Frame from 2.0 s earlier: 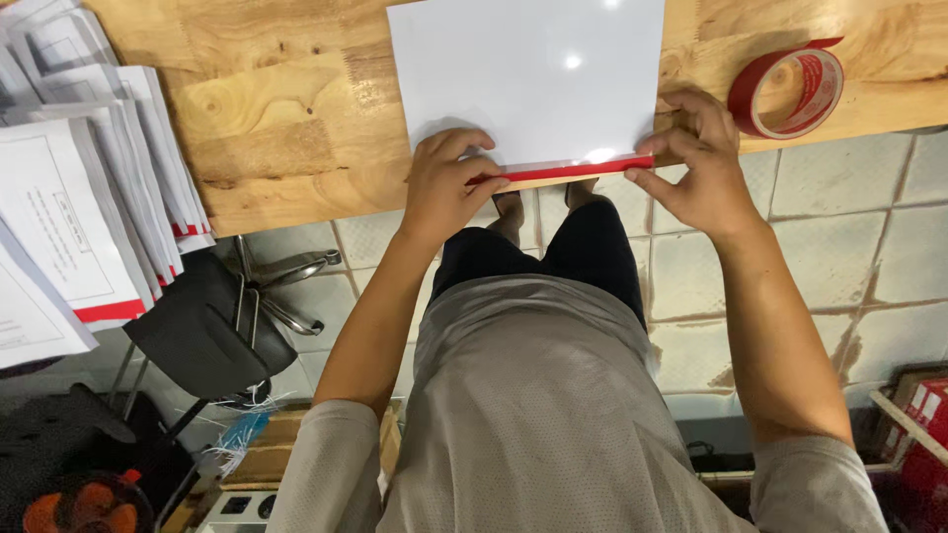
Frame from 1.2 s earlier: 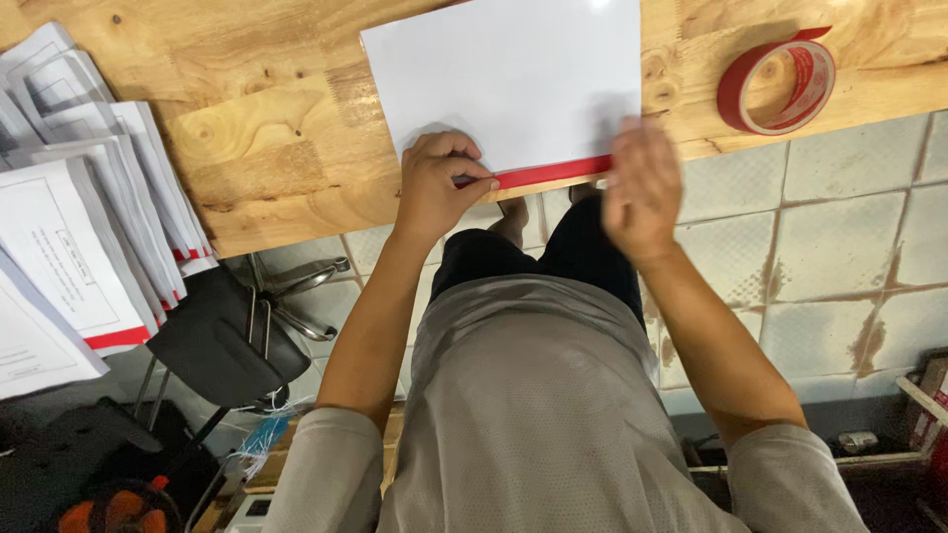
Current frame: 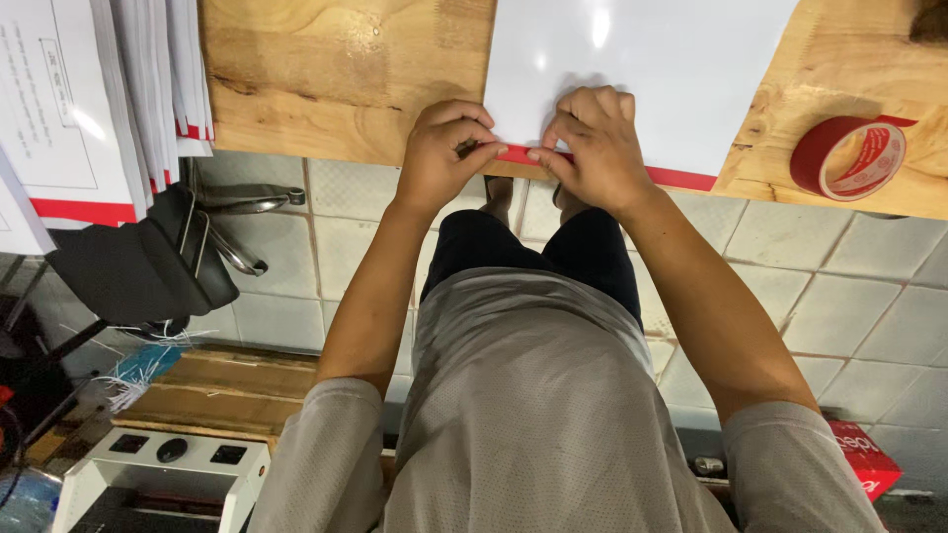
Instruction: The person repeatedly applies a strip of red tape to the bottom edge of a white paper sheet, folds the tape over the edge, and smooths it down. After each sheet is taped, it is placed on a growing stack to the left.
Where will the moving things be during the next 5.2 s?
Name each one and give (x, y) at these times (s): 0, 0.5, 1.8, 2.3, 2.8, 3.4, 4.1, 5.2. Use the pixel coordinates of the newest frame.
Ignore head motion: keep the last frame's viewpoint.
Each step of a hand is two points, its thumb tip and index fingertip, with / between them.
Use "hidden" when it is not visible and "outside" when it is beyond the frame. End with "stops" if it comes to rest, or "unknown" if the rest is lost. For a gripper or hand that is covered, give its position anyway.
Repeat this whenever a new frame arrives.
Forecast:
white booklet with red taped spine: (625, 74) (627, 74) (515, 244) outside outside outside stops
white booklet with printed cover: hidden hidden hidden hidden (606, 126) (608, 109) (602, 103) (597, 95)
roll of red tape: (849, 157) (849, 157) (849, 157) (849, 157) (849, 157) (849, 157) (821, 182) (678, 290)
left hand: (501, 151)/(489, 143) (476, 128)/(431, 82) (391, 310)/(378, 291) outside unknown
right hand: (528, 163)/(553, 150) (523, 153)/(526, 131) outside unknown

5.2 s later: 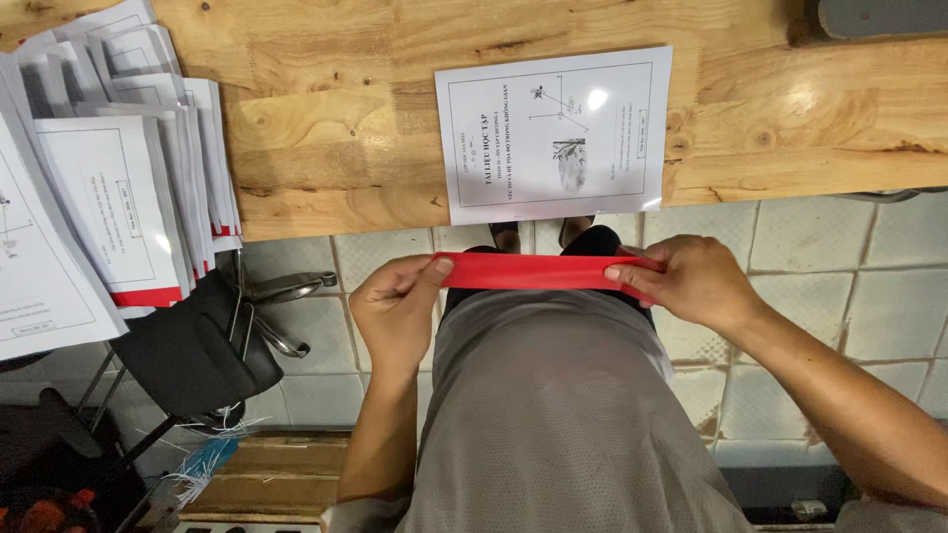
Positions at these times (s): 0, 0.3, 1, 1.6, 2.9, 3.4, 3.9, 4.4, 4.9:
white booklet with printed cover: (554, 136) (554, 136) (554, 136) (554, 136) (527, 133) (534, 131) (538, 126) (532, 136) (535, 144)
roll of red tape: (652, 275) (682, 264) (746, 212) (759, 198) (754, 199) (759, 196) (769, 190) (754, 281) (762, 151)
left hand: (423, 252)/(420, 249) (347, 253)/(349, 252) (416, 230)/(412, 229) (438, 212)/(428, 198) (449, 199)/(412, 189) (660, 188)/(615, 90) (657, 190)/(611, 91) (661, 190)/(612, 94) (560, 252)/(561, 201)
right hand: (599, 300)/(619, 307) (624, 300)/(630, 285) (707, 229)/(735, 210) (715, 207)/(740, 191) (719, 209)/(736, 201) (737, 205)/(748, 203) (743, 196)/(758, 197) (758, 248)/(749, 278) (614, 243)/(616, 188)

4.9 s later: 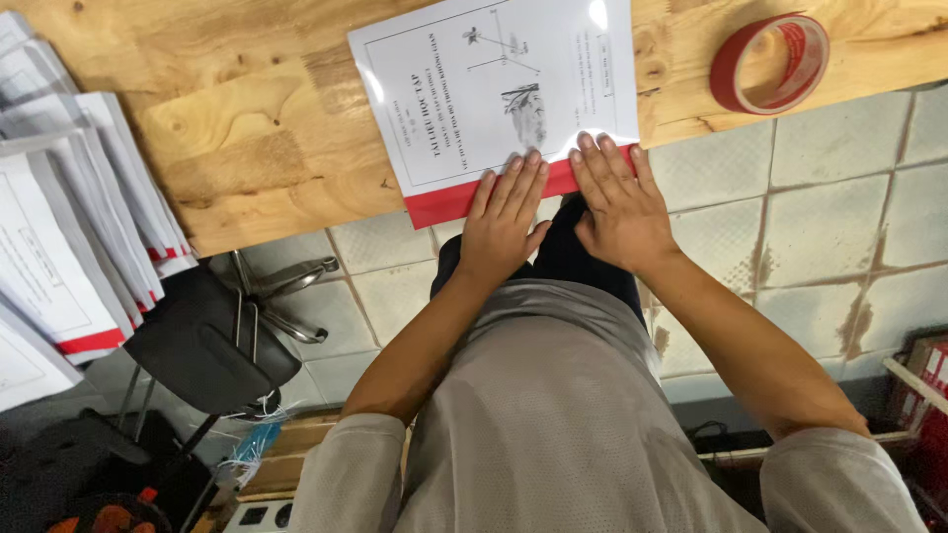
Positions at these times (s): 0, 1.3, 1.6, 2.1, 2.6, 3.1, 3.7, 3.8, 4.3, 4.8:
white booklet with printed cover: (501, 101) (517, 77) (499, 83) (500, 81) (498, 81) (488, 85) (487, 87) (486, 87) (493, 86) (498, 90)
left hand: (541, 222)/(531, 169) (472, 290)/(436, 271) (483, 212)/(465, 173) (476, 194)/(472, 187) (471, 186)/(471, 187) (466, 190)/(465, 188) (400, 220)/(309, 207) (348, 223)/(278, 222) (507, 194)/(491, 176) (504, 174)/(495, 173)
right hand: (599, 205)/(590, 144) (564, 149)/(562, 178) (531, 163)/(533, 162) (520, 209)/(549, 183) (550, 182)/(579, 140) (524, 188)/(527, 154) (493, 192)/(502, 183) (493, 190)/(502, 181) (575, 184)/(574, 130) (632, 144)/(642, 141)

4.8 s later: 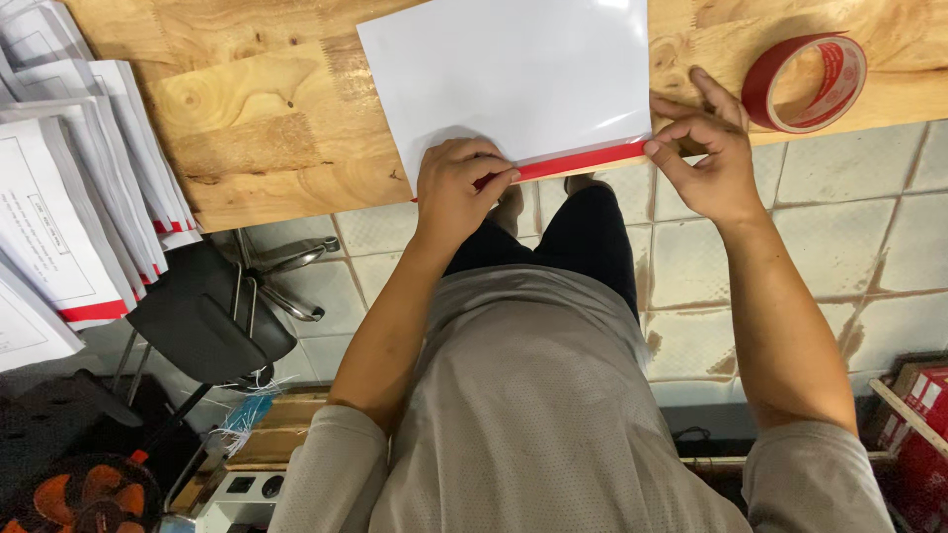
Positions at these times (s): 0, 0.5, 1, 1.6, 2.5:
white booklet with printed cover: (512, 86) (507, 83) (504, 82) (473, 99) (481, 99)
left hand: (514, 173)/(505, 171) (516, 169)/(508, 167) (514, 171)/(505, 168) (420, 211)/(403, 211) (390, 196)/(361, 167)
right hand: (645, 151)/(655, 148) (665, 125)/(664, 109) (627, 177)/(637, 130) (453, 208)/(453, 181) (445, 243)/(427, 200)

